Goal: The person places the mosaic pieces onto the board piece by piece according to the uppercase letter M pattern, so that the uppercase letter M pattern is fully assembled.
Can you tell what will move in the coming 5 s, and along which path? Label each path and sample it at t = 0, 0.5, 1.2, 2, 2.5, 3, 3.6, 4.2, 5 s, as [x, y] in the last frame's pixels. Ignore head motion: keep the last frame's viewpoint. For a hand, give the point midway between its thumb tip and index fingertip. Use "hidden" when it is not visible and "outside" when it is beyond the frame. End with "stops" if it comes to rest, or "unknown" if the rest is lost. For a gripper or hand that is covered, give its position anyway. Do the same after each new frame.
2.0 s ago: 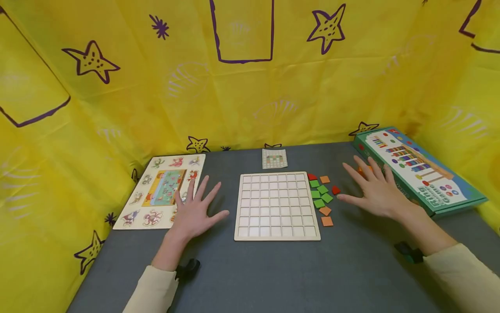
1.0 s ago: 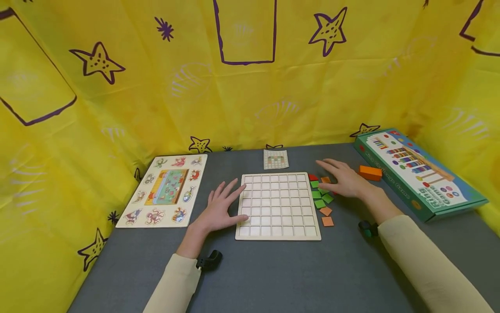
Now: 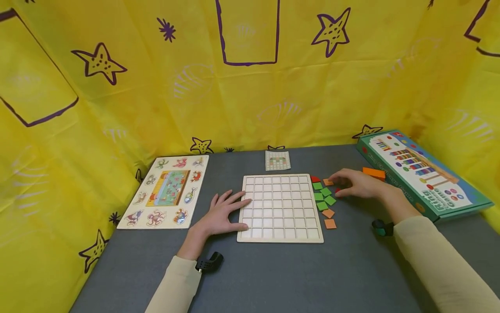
red quarter-circle mosaic piece: [338, 193] [338, 193] [340, 192] [322, 187] [293, 183] [270, 190] [257, 194] stops
right hand: [331, 189] [334, 196] [336, 197] [320, 188] [291, 183] [268, 192] [254, 195] [252, 198] [276, 184]

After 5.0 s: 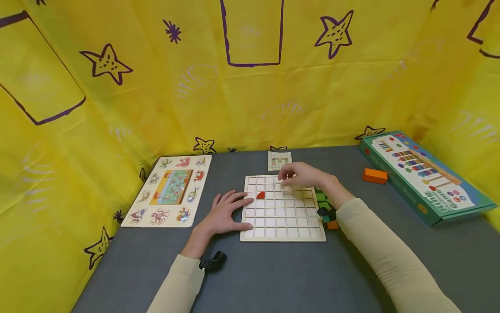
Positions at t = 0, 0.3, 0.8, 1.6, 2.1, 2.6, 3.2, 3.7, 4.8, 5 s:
green square mosaic piece: [319, 187] [319, 187] [319, 187] [319, 187] [319, 186] [318, 185] [296, 187] [276, 192] [270, 195] [270, 195]
right hand: [279, 183] [295, 180] [313, 180] [318, 185] [316, 188] [316, 184] [293, 185] [272, 190] [268, 192] [272, 190]

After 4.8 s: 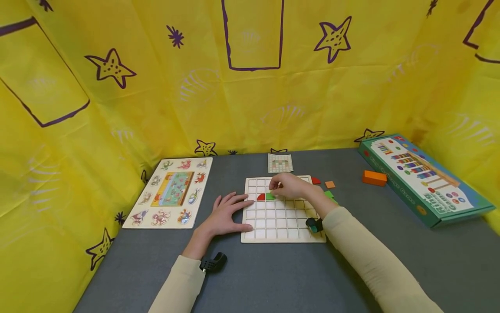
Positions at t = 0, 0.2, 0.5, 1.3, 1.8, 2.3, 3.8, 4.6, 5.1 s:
orange square mosaic piece: [330, 184] [330, 184] [330, 184] [330, 184] [329, 185] [330, 185] [288, 186] [279, 195] [279, 197]
right hand: [268, 193] [272, 191] [282, 185] [317, 180] [327, 186] [327, 187] [284, 186] [275, 194] [279, 192]

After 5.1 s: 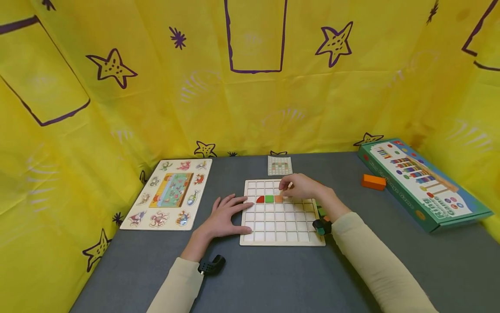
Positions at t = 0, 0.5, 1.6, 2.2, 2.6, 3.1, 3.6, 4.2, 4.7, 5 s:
green square mosaic piece: [328, 198] [328, 198] [328, 198] [328, 198] [328, 198] [313, 193] [291, 196] stops
right hand: [279, 195] [293, 190] [319, 195] [324, 200] [323, 196] [309, 192] [287, 194] [284, 197] [293, 189] [302, 185]

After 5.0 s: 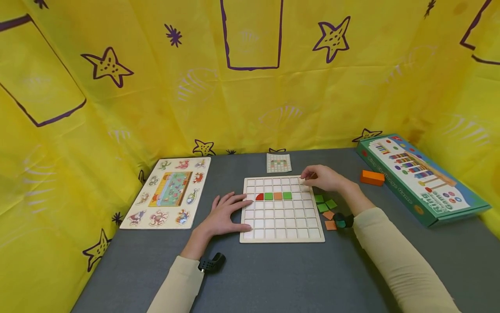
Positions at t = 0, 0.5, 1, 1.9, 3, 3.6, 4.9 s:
red quarter-circle mosaic piece: [314, 181] [314, 181] [314, 181] [314, 184] [296, 193] stops
right hand: [301, 182] [310, 179] [310, 180] [311, 183] [292, 193] [292, 195] [313, 193]

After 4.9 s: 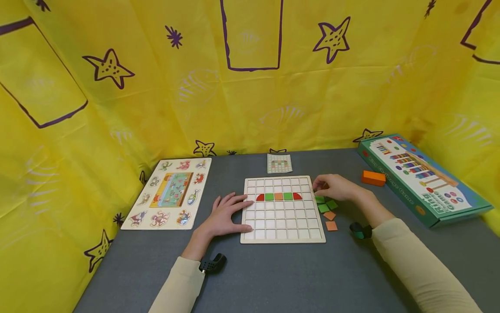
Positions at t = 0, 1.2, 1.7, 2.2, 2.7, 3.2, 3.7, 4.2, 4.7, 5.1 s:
green square mosaic piece: [320, 199] [321, 199] [320, 195] [298, 194] [274, 198] [263, 202] [259, 205] stops
right hand: [313, 194] [317, 200] [317, 195] [295, 193] [271, 196] [259, 200] [256, 205] [261, 201] [281, 198] [301, 202]

